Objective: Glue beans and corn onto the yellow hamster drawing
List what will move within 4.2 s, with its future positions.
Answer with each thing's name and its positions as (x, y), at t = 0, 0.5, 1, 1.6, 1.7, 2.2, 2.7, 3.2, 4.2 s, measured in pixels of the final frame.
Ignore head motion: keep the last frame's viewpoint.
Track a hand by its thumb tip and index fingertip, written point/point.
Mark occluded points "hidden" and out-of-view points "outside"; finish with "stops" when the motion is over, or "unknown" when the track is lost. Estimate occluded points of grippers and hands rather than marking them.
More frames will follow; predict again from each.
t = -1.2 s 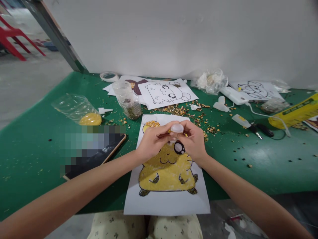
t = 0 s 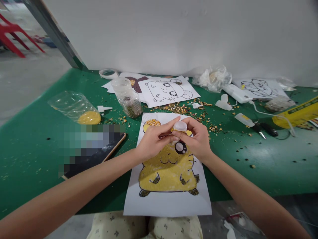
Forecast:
small glue bottle with yellow label: (179, 130) (178, 130) (178, 129) (177, 130) (177, 130) (177, 128) (178, 128) (177, 129) (233, 98)
left hand: (177, 137)/(181, 117) (178, 137)/(181, 116) (177, 137)/(179, 117) (177, 136)/(179, 118) (177, 137)/(179, 118) (175, 136)/(179, 116) (175, 135)/(179, 116) (176, 136)/(180, 117) (160, 112)/(164, 108)
right hand: (174, 132)/(179, 131) (174, 131)/(179, 130) (173, 131)/(178, 129) (172, 131)/(177, 128) (172, 131)/(177, 128) (172, 130)/(176, 127) (171, 130)/(176, 127) (171, 132)/(177, 128) (221, 106)/(223, 102)

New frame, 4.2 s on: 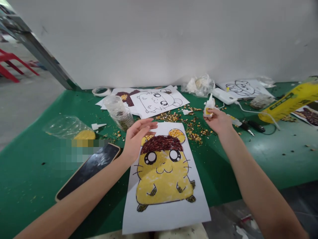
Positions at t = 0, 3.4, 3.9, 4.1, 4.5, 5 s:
small glue bottle with yellow label: (209, 108) (205, 117) stops
clear plastic cup of yellow grains: (72, 131) (81, 135) (97, 144) (101, 150) (121, 161) (130, 157)
left hand: (150, 126)/(154, 121) (88, 144)/(66, 126) (98, 153)/(81, 135) (105, 157)/(88, 140) (128, 170)/(128, 150) (138, 163)/(136, 139)

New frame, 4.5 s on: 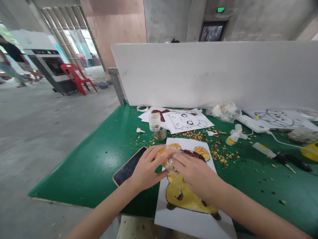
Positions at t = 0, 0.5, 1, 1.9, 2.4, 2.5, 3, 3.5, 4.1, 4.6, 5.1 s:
clear plastic cup of yellow grains: (166, 158) (170, 157) (174, 153) (164, 147) (164, 148) (164, 148) (164, 148) (164, 148) (165, 149) (169, 151) (168, 150)
left hand: (168, 167)/(173, 151) (174, 164)/(176, 145) (179, 163)/(173, 141) (172, 157)/(165, 137) (172, 157)/(165, 137) (172, 157)/(165, 137) (172, 158)/(166, 138) (173, 159)/(168, 139) stops

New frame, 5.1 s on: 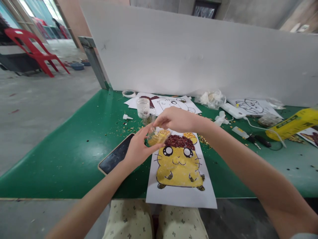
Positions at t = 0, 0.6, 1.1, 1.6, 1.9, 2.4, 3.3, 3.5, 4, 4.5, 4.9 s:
clear plastic cup of yellow grains: (158, 135) (161, 139) (162, 140) (153, 134) (153, 134) (152, 134) (153, 134) (152, 134) (148, 127) (152, 131) (156, 138)
yellow hamster drawing with beans and corn: (179, 163) (179, 163) (179, 163) (179, 163) (179, 163) (179, 162) (180, 161) (180, 161) (189, 159) (205, 146) (202, 138)
left hand: (164, 144)/(158, 125) (166, 147)/(162, 129) (167, 151)/(164, 130) (159, 142)/(153, 125) (160, 142)/(153, 127) (159, 142)/(153, 127) (160, 143)/(153, 127) (159, 142)/(152, 126) (154, 135)/(144, 119) (159, 140)/(152, 122) (162, 147)/(160, 127)
right hand: (163, 127)/(155, 132) (163, 132)/(159, 137) (169, 134)/(164, 137) (194, 146)/(204, 149) (198, 144)/(201, 146) (201, 144)/(202, 145) (191, 141)/(188, 140) (191, 143)/(188, 139) (199, 143)/(194, 141) (218, 125)/(211, 125) (217, 118)/(210, 117)

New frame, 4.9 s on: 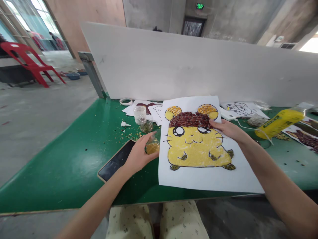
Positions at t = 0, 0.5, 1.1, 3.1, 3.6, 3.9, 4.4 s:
clear plastic cup of yellow grains: (154, 143) (155, 146) (157, 144) (93, 135) stops
yellow hamster drawing with beans and corn: (195, 141) (195, 138) (196, 128) (187, 148) (179, 158) stops
left hand: (160, 151)/(157, 133) (162, 153)/(158, 135) (163, 154)/(158, 134) (103, 137)/(68, 130) (137, 151)/(144, 143) (172, 158)/(176, 151) (174, 157)/(180, 148)
right hand: (208, 121)/(202, 121) (202, 113)/(199, 112) (191, 100)/(187, 102) (193, 130)/(191, 130) (198, 136)/(199, 139) (186, 138)/(180, 138) (185, 144)/(180, 144)

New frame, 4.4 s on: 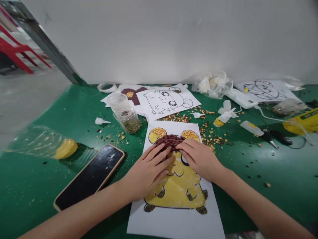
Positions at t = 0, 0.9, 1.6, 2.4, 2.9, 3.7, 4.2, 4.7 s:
small glue bottle with yellow label: (222, 119) (222, 119) (222, 119) (222, 119) (222, 119) (227, 115) (192, 138) (187, 140)
left hand: (167, 172)/(176, 157) (165, 172)/(175, 163) (165, 173)/(174, 163) (165, 173)/(175, 163) (146, 139)/(152, 131) (142, 205)/(151, 186) (165, 164)/(165, 138) (190, 161)/(189, 134)
right hand: (183, 151)/(177, 149) (184, 157)/(175, 156) (189, 154)/(178, 153) (189, 157)/(178, 159) (194, 138)/(192, 136) (220, 123)/(233, 114) (186, 145)/(190, 135) (183, 144)/(178, 135)

